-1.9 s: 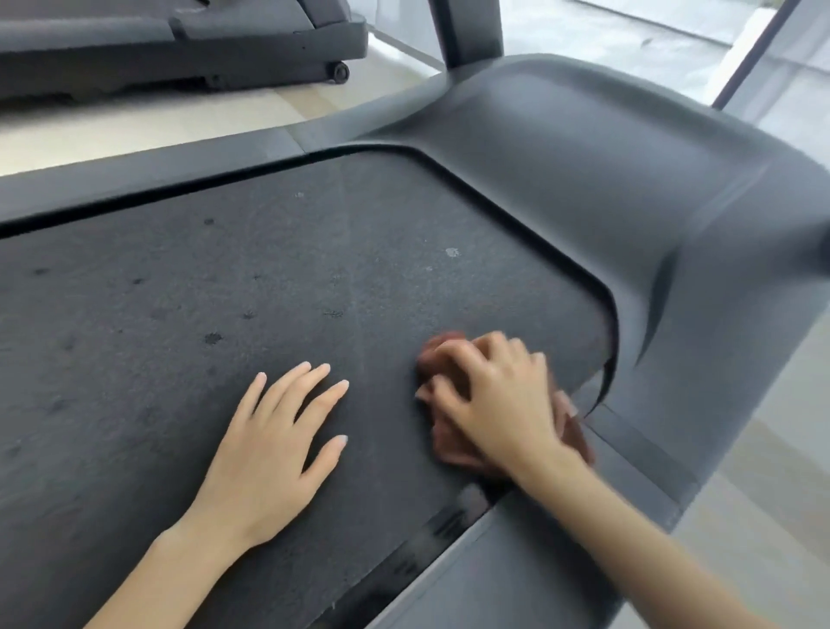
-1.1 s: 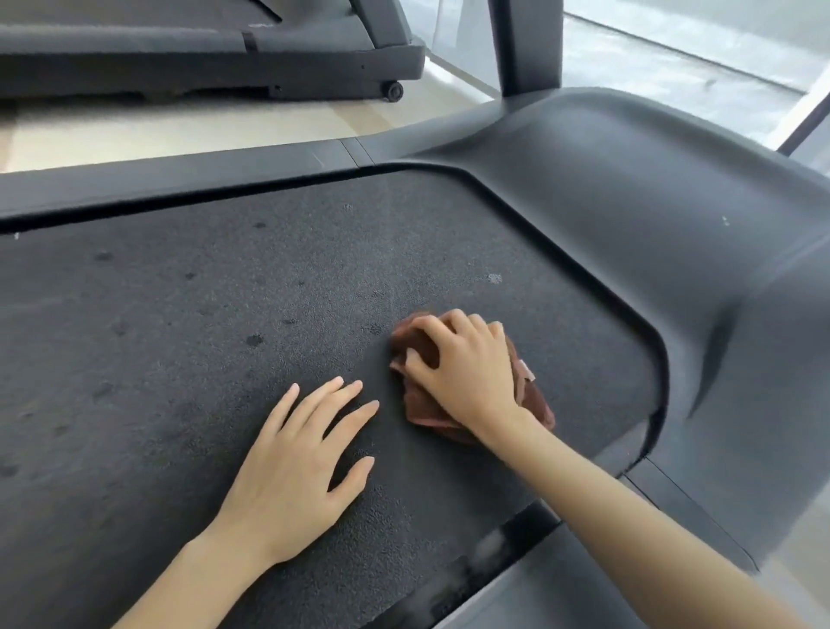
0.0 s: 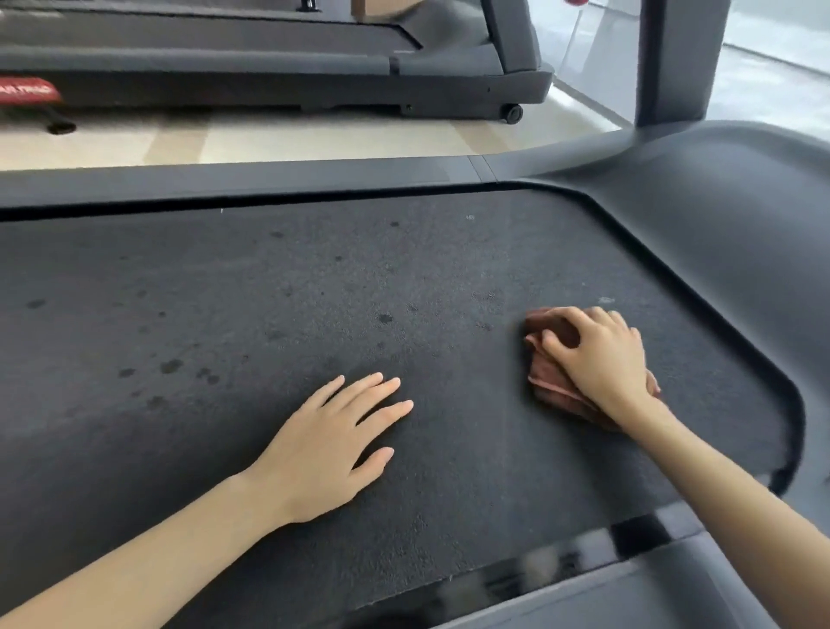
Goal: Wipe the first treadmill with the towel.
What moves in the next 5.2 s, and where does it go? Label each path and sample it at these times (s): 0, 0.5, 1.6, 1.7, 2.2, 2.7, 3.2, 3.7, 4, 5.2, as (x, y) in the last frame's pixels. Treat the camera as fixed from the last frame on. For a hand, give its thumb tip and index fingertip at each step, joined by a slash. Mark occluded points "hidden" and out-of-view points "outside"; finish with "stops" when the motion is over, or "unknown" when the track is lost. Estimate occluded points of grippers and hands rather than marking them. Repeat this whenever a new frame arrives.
reddish-brown towel: (577, 368) (323, 415) (295, 404) (238, 409) outside outside outside hidden hidden hidden
left hand: (387, 444)/(408, 394) (194, 510)/(236, 450) outside outside outside outside outside unknown
right hand: (545, 330)/(553, 315) (267, 387)/(282, 366) (252, 364)/(288, 350) (193, 370)/(232, 353) outside outside outside unknown

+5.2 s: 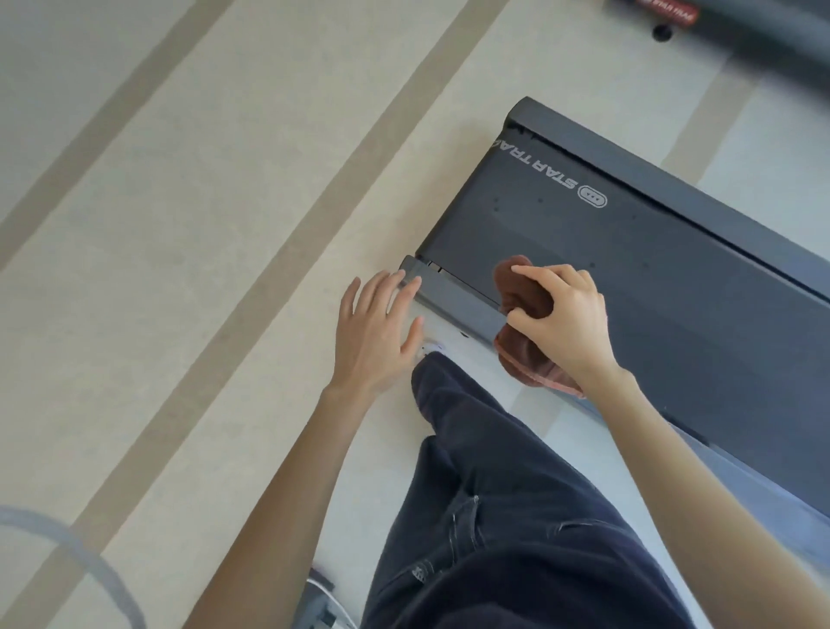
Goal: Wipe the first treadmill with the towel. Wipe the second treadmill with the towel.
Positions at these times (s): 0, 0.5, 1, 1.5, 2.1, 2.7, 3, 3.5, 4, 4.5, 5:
reddish-brown towel: (532, 327) (415, 187) (278, 158) (329, 53) (414, 12) outside outside outside outside (504, 138) (487, 202)
left hand: (416, 315)/(410, 285) (302, 178)/(309, 152) (158, 111)/(188, 97) outside outside outside outside outside outside (547, 130)/(543, 147) (531, 172)/(526, 184)
right hand: (510, 307)/(512, 270) (396, 165)/(406, 135) (273, 131)/(294, 101) (329, 24)/(352, 3) outside outside outside outside outside (517, 146)/(514, 161) (500, 208)/(495, 217)

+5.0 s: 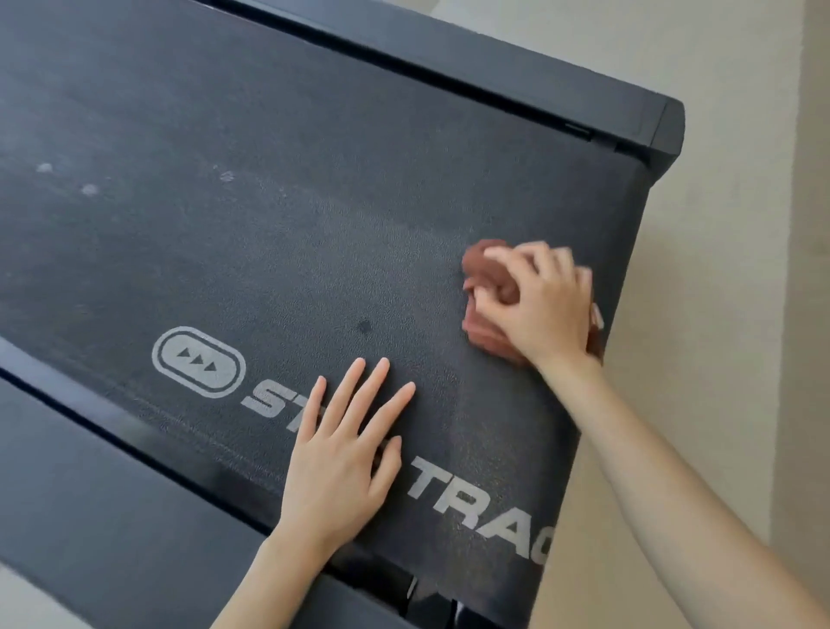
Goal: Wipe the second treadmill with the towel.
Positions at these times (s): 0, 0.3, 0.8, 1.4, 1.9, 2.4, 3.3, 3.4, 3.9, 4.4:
reddish-brown towel: (519, 305) (508, 326) (503, 329) (489, 497) (471, 355) (457, 371) (375, 264) (372, 217) (312, 483) (305, 320)
left hand: (394, 435)/(408, 381) (391, 432)/(394, 379) (364, 416)/(358, 368) (363, 414)/(360, 368) (362, 412)/(360, 368) (310, 424)/(316, 372) (222, 369)/(241, 324) (225, 370)/(242, 324) (163, 350)/(201, 306) (171, 335)/(187, 286)
right hand: (479, 286)/(489, 258) (459, 308)/(474, 284) (454, 306)/(469, 281) (439, 475)/(451, 436) (405, 351)/(435, 311) (398, 366)/(413, 334) (324, 250)/(347, 225) (328, 199)/(355, 177) (274, 462)/(297, 424) (268, 292)/(296, 267)

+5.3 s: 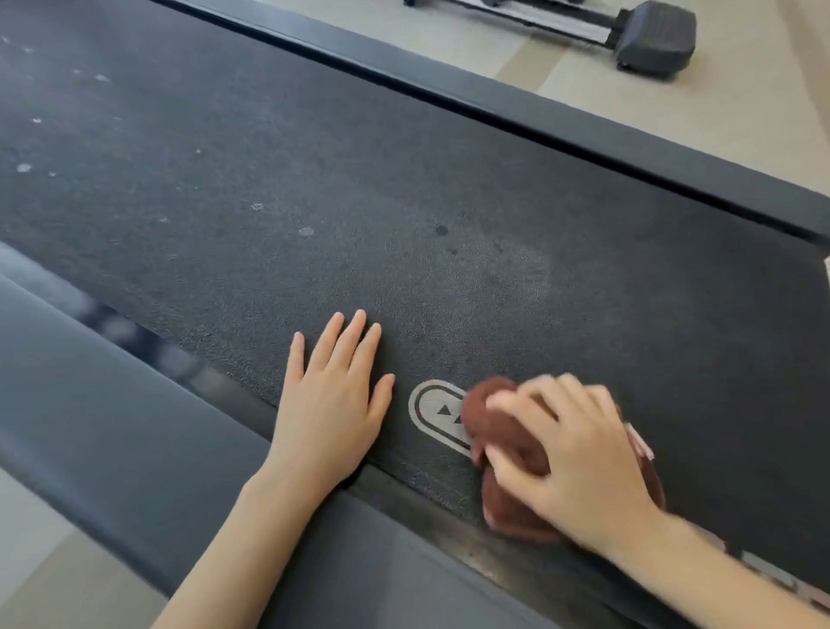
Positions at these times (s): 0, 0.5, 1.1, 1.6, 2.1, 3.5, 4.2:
reddish-brown towel: (547, 463) (427, 356) (421, 413) (376, 384) (390, 323) (590, 311) (509, 268)
left hand: (389, 370)/(374, 318) (312, 357)/(302, 311) (266, 360)/(260, 314) (255, 359)/(249, 310) (315, 386)/(317, 324) (365, 346)/(366, 297) (338, 334)/(327, 288)
right hand: (493, 447)/(496, 410) (367, 331)/(383, 310) (360, 397)/(371, 370) (320, 370)/(331, 344) (336, 301)/(351, 279) (556, 287)/(553, 269) (474, 259)/(461, 236)

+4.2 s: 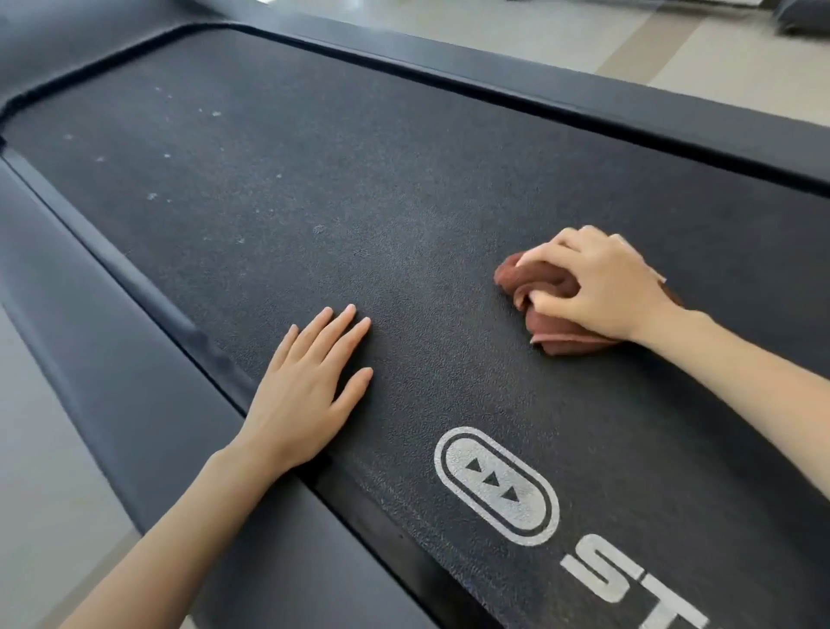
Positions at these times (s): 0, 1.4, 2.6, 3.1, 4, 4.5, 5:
reddish-brown towel: (573, 303) (430, 232) (275, 263) (296, 296) (235, 299) (204, 276) (190, 252)
left hand: (368, 368)/(368, 316) (204, 304)/(232, 259) (160, 291)/(183, 252) (148, 286)/(183, 257) (119, 275)/(155, 250) (108, 268)/(138, 241) (105, 267)/(123, 235)
right hand: (529, 292)/(520, 263) (393, 209)/(401, 192) (238, 239)/(254, 228) (266, 285)/(279, 271) (206, 287)/(222, 277) (175, 272)/(194, 262) (144, 244)/(165, 231)

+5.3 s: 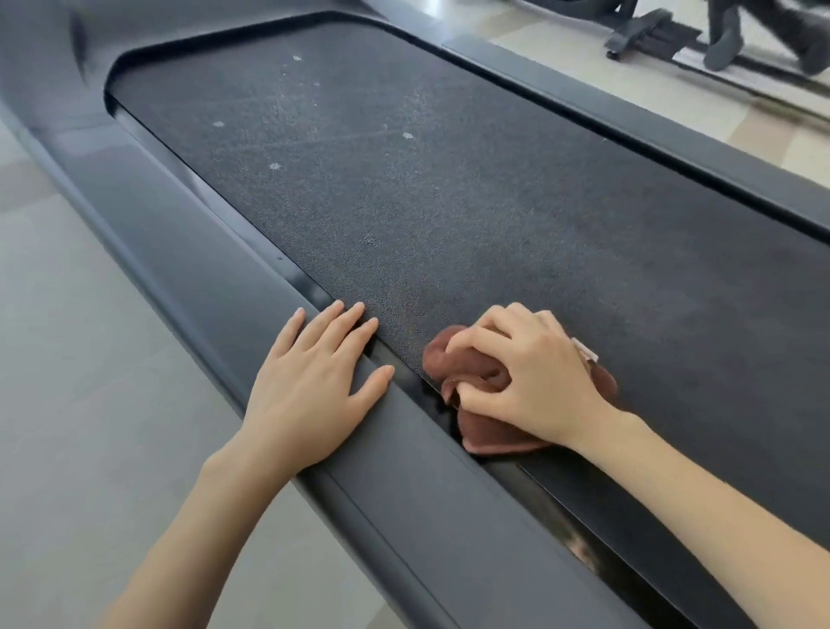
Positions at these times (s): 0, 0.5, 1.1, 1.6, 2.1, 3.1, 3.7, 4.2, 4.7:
reddish-brown towel: (506, 392) (571, 338) (693, 404) (585, 267) (642, 266) (474, 227) (433, 227) (361, 282) (370, 176)
left hand: (390, 361)/(377, 303) (495, 346)/(484, 289) (508, 344)/(497, 288) (513, 345)/(500, 293) (502, 362)/(495, 307) (343, 253)/(354, 217) (280, 231)/(298, 196) (276, 228)/(285, 184) (276, 227)/(278, 185)
right hand: (458, 380)/(452, 353) (525, 313)/(522, 290) (656, 386)/(637, 355) (546, 235)/(556, 223) (609, 240)/(602, 224) (432, 202)/(442, 188) (404, 193)/(422, 183) (331, 271)/(338, 255) (334, 158)/(345, 144)

